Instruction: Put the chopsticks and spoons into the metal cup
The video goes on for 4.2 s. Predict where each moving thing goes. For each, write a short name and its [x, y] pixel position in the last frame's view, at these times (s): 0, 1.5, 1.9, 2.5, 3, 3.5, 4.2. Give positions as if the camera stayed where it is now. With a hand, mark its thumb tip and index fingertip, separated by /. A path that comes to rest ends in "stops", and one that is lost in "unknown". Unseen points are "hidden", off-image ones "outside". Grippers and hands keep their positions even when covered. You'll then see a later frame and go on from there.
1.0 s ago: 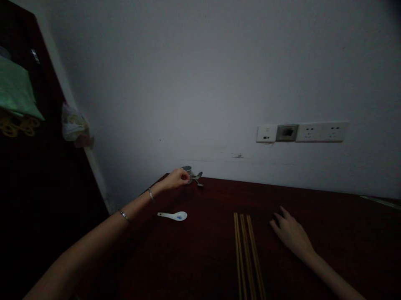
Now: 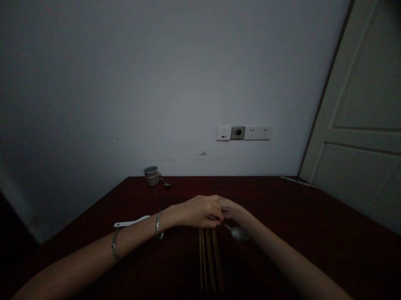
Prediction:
long thin metal spoon: [229, 228] [222, 237] stops
left hand: [218, 223]/[222, 227] [191, 192]/[192, 197] [191, 192]/[192, 198] [191, 192]/[192, 198] [191, 193]/[192, 199] [192, 194]/[193, 201] [172, 175]/[170, 176]
right hand: [203, 210]/[201, 209] [212, 213]/[217, 214] [212, 214]/[217, 213] [214, 215]/[217, 213] [216, 205]/[219, 209] [235, 204]/[234, 200] [235, 206]/[234, 201]

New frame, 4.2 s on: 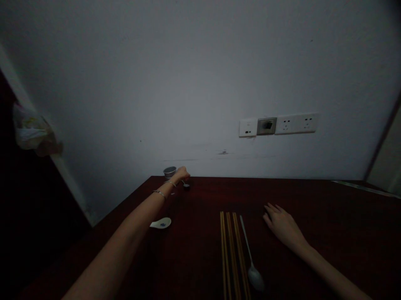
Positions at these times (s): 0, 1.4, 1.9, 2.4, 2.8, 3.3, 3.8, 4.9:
metal spoon with ornate handle: [185, 184] hidden [192, 177] [216, 177] [231, 192] [244, 205] [260, 221] [263, 249]
left hand: [191, 175]/[188, 176] [187, 183]/[186, 182] [192, 177]/[190, 179] [219, 176]/[218, 181] [234, 192]/[233, 195] [247, 204]/[246, 208] [262, 220]/[259, 225] [214, 192]/[214, 203]
right hand: [266, 215]/[264, 208] [266, 214]/[265, 208] [266, 213]/[265, 207] [265, 213]/[264, 206] [265, 213]/[264, 206] [261, 191]/[257, 189] [263, 188]/[263, 188] [251, 214]/[255, 217]

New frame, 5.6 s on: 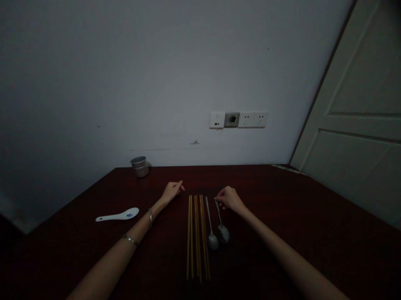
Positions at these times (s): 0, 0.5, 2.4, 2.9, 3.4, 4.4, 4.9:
white ceramic soup spoon: [119, 216] [119, 216] [119, 216] [119, 219] [132, 207] [209, 205] [207, 206]
left hand: [183, 181]/[183, 191] [182, 181]/[183, 191] [102, 212]/[93, 227] [104, 218]/[95, 230] [119, 198]/[109, 208] [209, 177]/[197, 187] [209, 178]/[198, 187]
right hand: [215, 199]/[217, 201] [218, 191]/[220, 196] unknown

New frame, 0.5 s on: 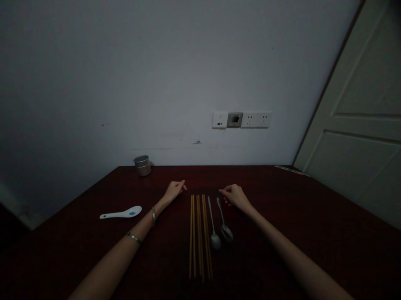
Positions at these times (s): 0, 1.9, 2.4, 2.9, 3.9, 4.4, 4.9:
white ceramic soup spoon: [123, 214] [123, 214] [122, 217] [136, 205] [213, 205] stops
left hand: [185, 180]/[186, 190] [106, 209]/[97, 224] [108, 215]/[99, 226] [123, 196]/[113, 206] [213, 176]/[201, 186] [213, 177]/[201, 186] [215, 179]/[204, 187]

